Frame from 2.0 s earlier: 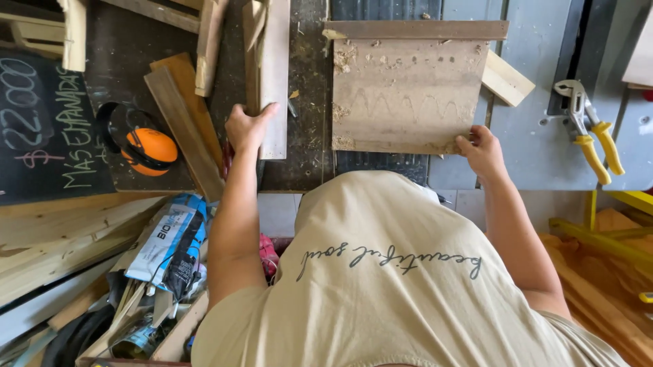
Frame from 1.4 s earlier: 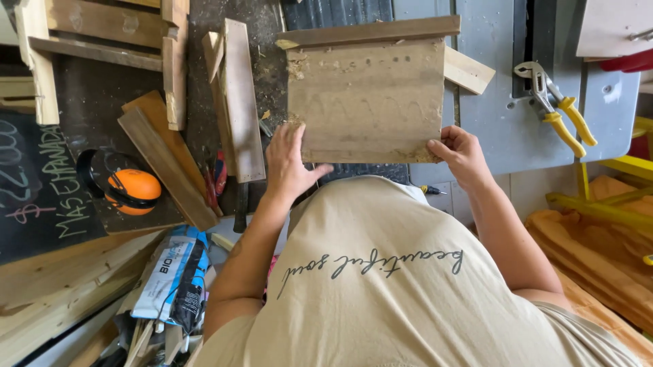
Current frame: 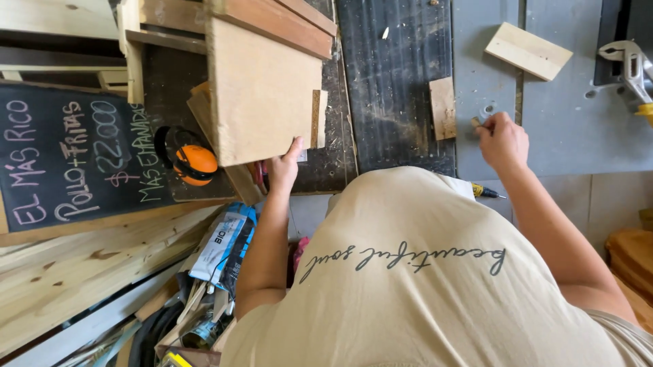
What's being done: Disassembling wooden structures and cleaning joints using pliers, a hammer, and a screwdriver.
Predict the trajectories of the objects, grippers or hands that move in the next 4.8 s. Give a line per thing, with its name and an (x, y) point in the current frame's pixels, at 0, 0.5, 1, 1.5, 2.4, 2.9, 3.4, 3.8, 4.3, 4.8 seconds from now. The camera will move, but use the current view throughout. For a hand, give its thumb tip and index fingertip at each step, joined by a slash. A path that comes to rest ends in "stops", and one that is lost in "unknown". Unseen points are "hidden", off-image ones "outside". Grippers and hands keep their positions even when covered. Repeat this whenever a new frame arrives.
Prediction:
wooden panel with attached rails: (267, 84) (307, 88) (355, 85) (371, 85) (378, 83) (393, 79) (401, 95) (425, 88) (429, 89) (419, 103)
red-handled cutting pliers: (258, 165) (258, 165) (258, 165) (258, 165) (258, 165) (258, 165) (258, 165) (257, 165) (267, 156) (220, 141)
small chipped brown wood block: (443, 108) (445, 111) (487, 105) (486, 122) stops
small pale wood splinter: (476, 123) (465, 121) (500, 127) (510, 122) (510, 122) (510, 122) hidden hidden hidden hidden
left hand: (300, 137)/(283, 132) (323, 150)/(316, 145) (360, 143)/(359, 140) (364, 134)/(375, 137) (374, 138)/(388, 145) (368, 168)/(370, 164) (363, 135)/(352, 118) (276, 160)/(270, 154) (273, 160)/(262, 163) (233, 167)/(225, 172)
right hand: (479, 129)/(489, 128) (449, 128)/(469, 123) (478, 138)/(512, 125) (418, 141)/(430, 126) (449, 126)/(448, 124) (422, 140)/(436, 110) (454, 167)/(473, 142) (502, 146)/(522, 104) (496, 137)/(525, 106) (450, 118)/(477, 93)

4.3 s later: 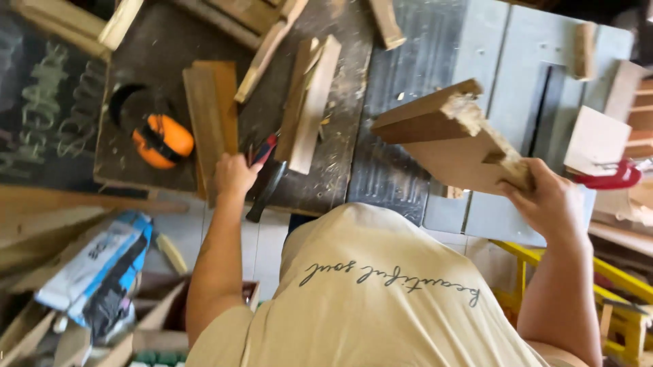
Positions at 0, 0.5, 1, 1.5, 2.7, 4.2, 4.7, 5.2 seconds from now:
wooden panel with attached rails: (454, 141) (457, 146) (464, 139) (472, 147) (468, 150) (474, 155) stops
red-handled cutting pliers: (248, 158) (242, 119) (375, 101) (423, 81) (410, 92) (388, 136) (385, 128) (378, 122)
left hand: (261, 163)/(242, 163) (255, 150)/(248, 151) (369, 129)/(368, 114) (408, 79)/(417, 60) (404, 98)/(392, 92) (375, 171)/(363, 171) (380, 154)/(362, 143) (345, 127)/(348, 125)
right hand: (502, 187)/(520, 172) (480, 163)/(502, 151) (487, 155)/(507, 144) (486, 156)/(503, 145) (478, 153)/(498, 145) (460, 156)/(484, 156) stops

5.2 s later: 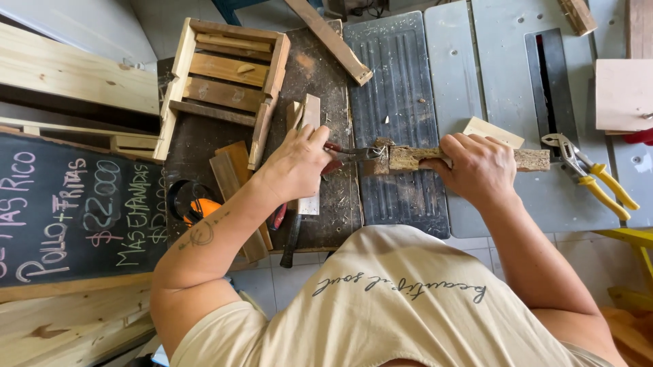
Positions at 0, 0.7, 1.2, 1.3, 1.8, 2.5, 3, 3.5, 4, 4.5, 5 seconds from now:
wooden panel with attached rails: (444, 160) (443, 162) (440, 164) (440, 166) (441, 167) (435, 156) (426, 159) (433, 170) (444, 163) (447, 165) (447, 168)
red-handled cutting pliers: (352, 153) (356, 171) (357, 175) (352, 173) (347, 182) (325, 222) (312, 214) (340, 159) (355, 152) (363, 148) (365, 144)
left hand: (315, 170)/(319, 166) (327, 215)/(335, 215) (334, 212)/(345, 209) (328, 191)/(330, 191) (327, 227)/(330, 223) (332, 228)/(341, 222) (309, 229)/(304, 226) (331, 182)/(326, 173) (346, 167)/(340, 157) (347, 171)/(342, 174) (349, 183)/(347, 181)
right hand: (426, 165)/(446, 157) (426, 169)/(446, 162) (428, 171)/(445, 161) (428, 172)/(445, 163) (430, 173)/(446, 167) (420, 159)/(448, 148) (421, 151)/(419, 141) (402, 171)/(383, 153) (398, 166)/(388, 156) (397, 168)/(396, 145) (399, 166)/(400, 142)

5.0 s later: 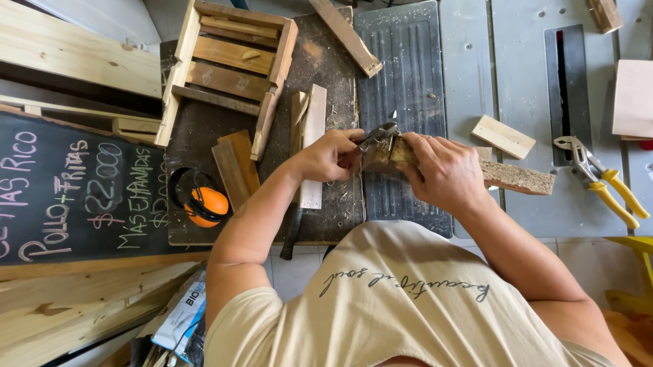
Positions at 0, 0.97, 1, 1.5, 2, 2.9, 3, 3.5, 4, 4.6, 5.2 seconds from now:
wooden panel with attached rails: (454, 168) (446, 171) (447, 172) (450, 168) (450, 171) (447, 172) (444, 177) (443, 179) (454, 179) (454, 186) (443, 186)
red-handled cutting pliers: (371, 140) (371, 146) (371, 147) (359, 153) (358, 145) (336, 175) (328, 190) (322, 187) (354, 160) (347, 157) (335, 195)
left hand: (352, 179)/(351, 176) (355, 175)/(349, 176) (357, 178)/(350, 179) (334, 195)/(335, 190) (337, 171)/(343, 166) (324, 210)/(329, 207) (316, 212)/(314, 217) (310, 212)/(308, 205) (337, 162)/(345, 142) (330, 219)/(329, 208) (322, 216)/(322, 217)
right hand: (405, 164)/(407, 139) (391, 172)/(405, 146) (390, 173)/(405, 146) (390, 177)/(401, 151) (394, 180)/(403, 152) (398, 181)/(407, 155) (395, 185)/(404, 159) (394, 187)/(404, 161) (389, 184)/(399, 157) (392, 191)/(405, 163) (395, 192)/(408, 164)

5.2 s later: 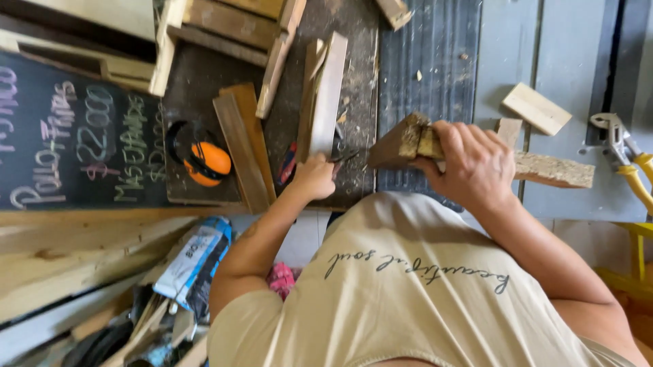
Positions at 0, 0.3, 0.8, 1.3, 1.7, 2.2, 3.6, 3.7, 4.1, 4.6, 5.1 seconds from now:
wooden panel with attached rails: (477, 158) (468, 159) (469, 159) (531, 63) (516, 68) (501, 89) (485, 85) stops
red-handled cutting pliers: (345, 158) (328, 162) (344, 144) (343, 150) (328, 168) (276, 171) (271, 155) stops
left hand: (330, 180)/(330, 181) (330, 181)/(326, 175) (338, 168)/(337, 164) (342, 171)/(336, 166) (329, 191)/(327, 180) (286, 188)/(281, 185) (326, 193)/(322, 187) (334, 195)/(335, 190) (353, 168)/(348, 161) (384, 180)/(382, 178) (492, 191)/(493, 182)
right hand: (418, 160)/(438, 130) (419, 171)/(443, 128) (463, 167)/(490, 154) (536, 67)/(547, 71) (509, 90)/(521, 77) (492, 135)/(488, 110) (359, 155)/(362, 151) (360, 153)/(363, 148) (383, 177)/(384, 164) (428, 178)/(427, 188) (501, 198)/(493, 217)

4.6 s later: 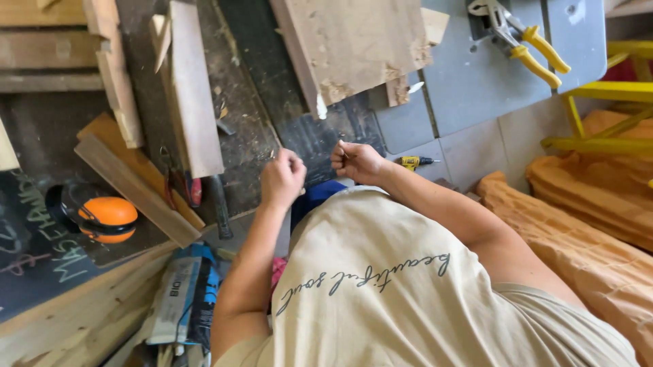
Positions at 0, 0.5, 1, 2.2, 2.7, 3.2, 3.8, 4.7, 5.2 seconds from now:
small pale wood splinter: (415, 88) (415, 88) (408, 87) outside outside outside outside hidden hidden
left hand: (295, 163)/(293, 161) (399, 132)/(396, 124) (396, 89)/(392, 86) outside outside outside outside outside outside
right hand: (339, 142)/(341, 152) (413, 133)/(413, 155) (474, 161)/(465, 170) outside outside outside outside outside outside

